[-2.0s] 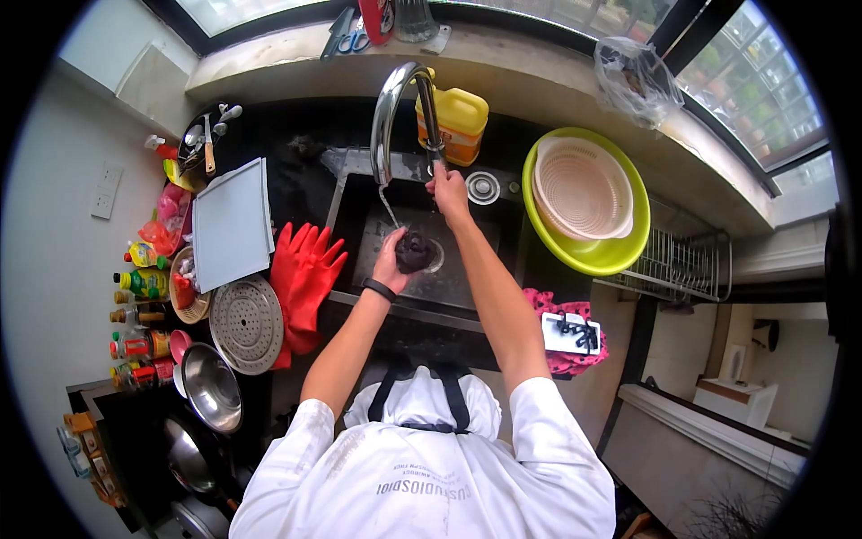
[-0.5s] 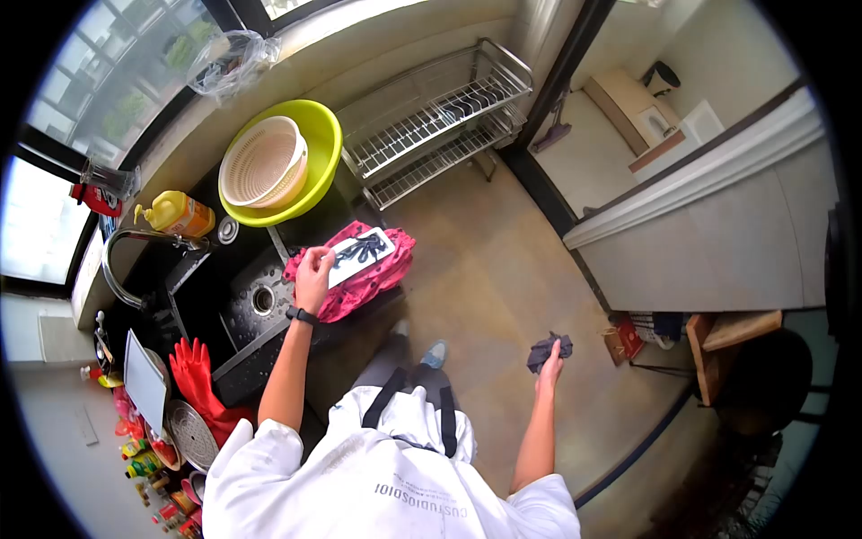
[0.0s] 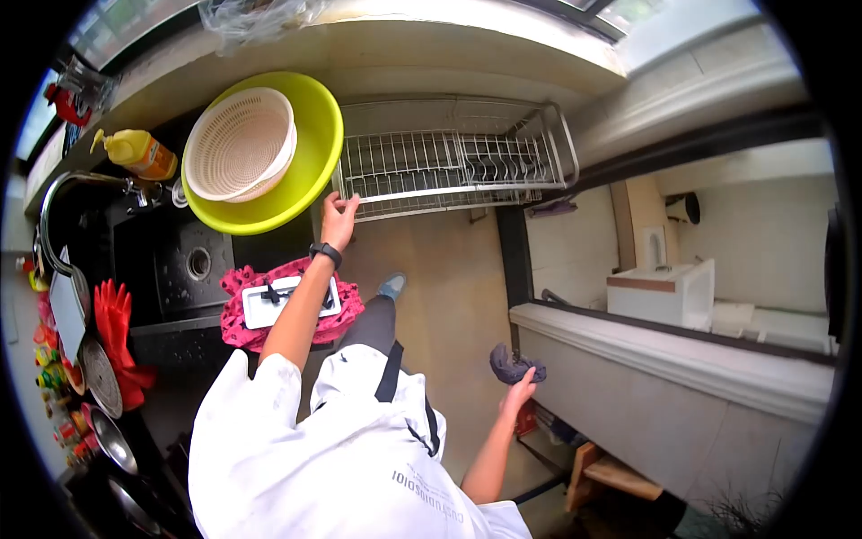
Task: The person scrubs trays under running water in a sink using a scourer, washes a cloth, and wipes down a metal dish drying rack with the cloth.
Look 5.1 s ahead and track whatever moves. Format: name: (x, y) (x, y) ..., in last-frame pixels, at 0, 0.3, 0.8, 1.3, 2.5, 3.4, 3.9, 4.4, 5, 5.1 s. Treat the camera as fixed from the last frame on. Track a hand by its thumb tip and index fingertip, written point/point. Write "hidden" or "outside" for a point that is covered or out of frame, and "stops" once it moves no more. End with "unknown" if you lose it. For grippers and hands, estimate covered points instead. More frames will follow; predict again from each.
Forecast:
dark grey cloth: (513, 367) (540, 286) (527, 190) (432, 128) (325, 121) (351, 86) (330, 133) (328, 139) (326, 133) (322, 119)
left hand: (353, 197)/(335, 193) (317, 172)/(328, 179) (242, 247)/(258, 248) (346, 175)/(326, 179) (337, 166)/(324, 166) (335, 152)/(324, 158) (338, 158)/(326, 161) (334, 157)/(324, 160) stops
right hand: (534, 370)/(531, 366) (559, 277)/(553, 277) (535, 173)/(529, 173) (432, 132)/(430, 121) (328, 130)/(320, 112) (352, 83)/(354, 69) (333, 144)/(341, 134) (336, 146)/(343, 139) (335, 140)/(336, 132) (331, 131)/(334, 123)

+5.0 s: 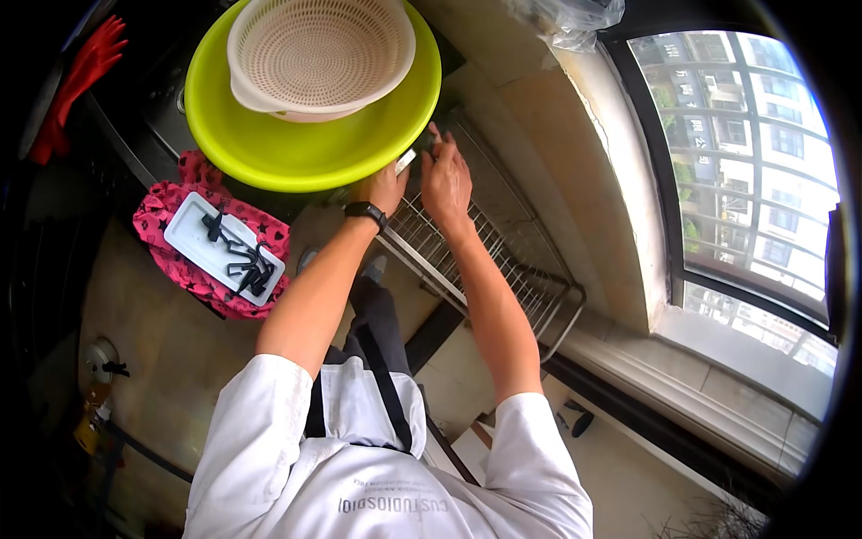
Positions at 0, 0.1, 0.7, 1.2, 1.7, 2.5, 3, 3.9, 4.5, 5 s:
dark grey cloth: (430, 140) (441, 124) (428, 139) (430, 137) (445, 120) (430, 135) (437, 126) (453, 114) (452, 110) (453, 105)
right hand: (428, 156)/(438, 151) (434, 143)/(445, 140) (424, 156)/(434, 151) (432, 143)/(432, 143) (436, 116)/(460, 121) (431, 122)/(427, 137) (445, 119)/(430, 137) (440, 117)/(434, 136) (452, 102)/(444, 124) (455, 97)/(444, 120)

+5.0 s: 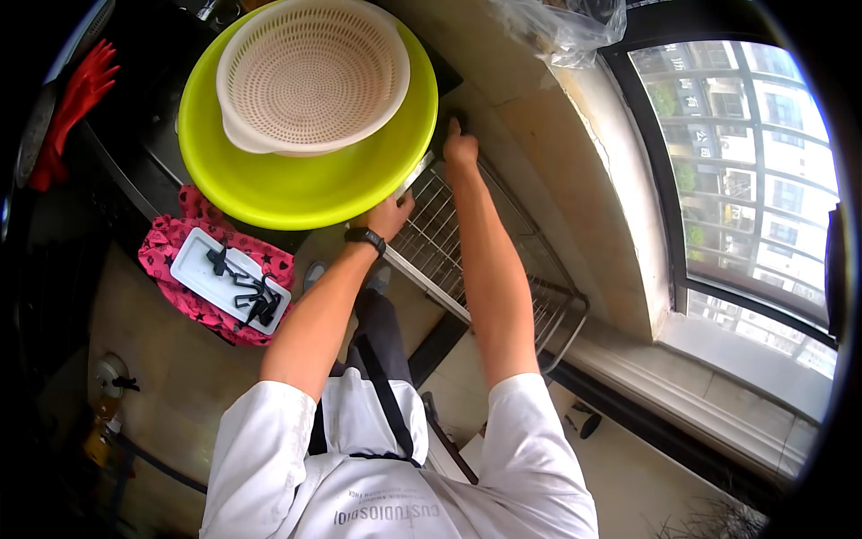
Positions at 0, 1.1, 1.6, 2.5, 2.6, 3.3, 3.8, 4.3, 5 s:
dark grey cloth: (451, 125) (421, 168) (407, 212) (404, 210) (410, 200) (413, 197) (406, 211) (404, 212) (409, 202)
left hand: (410, 191)/(399, 182) (429, 176)/(412, 162) (395, 216)/(382, 206) (405, 186)/(388, 196) (420, 170)/(401, 183) (427, 163)/(409, 174) (402, 193)/(389, 201) (389, 213)/(383, 213) (407, 200)/(391, 199)
right hand: (453, 118)/(443, 140) (429, 259)/(438, 259) (435, 258)/(438, 258) (435, 256)/(437, 262) (433, 257)/(435, 263) stops

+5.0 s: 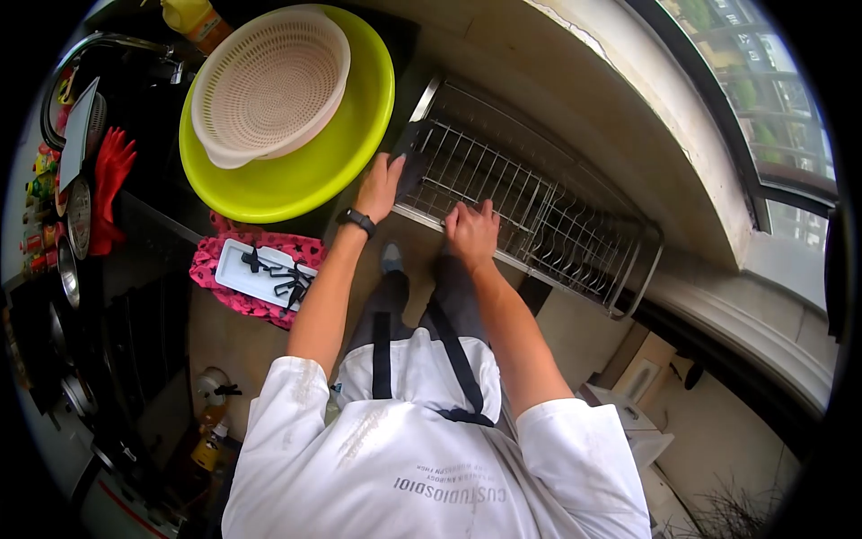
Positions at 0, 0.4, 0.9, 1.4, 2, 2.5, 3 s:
dark grey cloth: (408, 159) (414, 128) (411, 160) (409, 164) (422, 145) (407, 172) (401, 176)
left hand: (401, 158)/(392, 162) (423, 123)/(403, 129) (403, 162)/(385, 167) (397, 177)/(382, 180) (426, 110)/(409, 123) (392, 157)/(392, 164) (382, 183)/(379, 181)

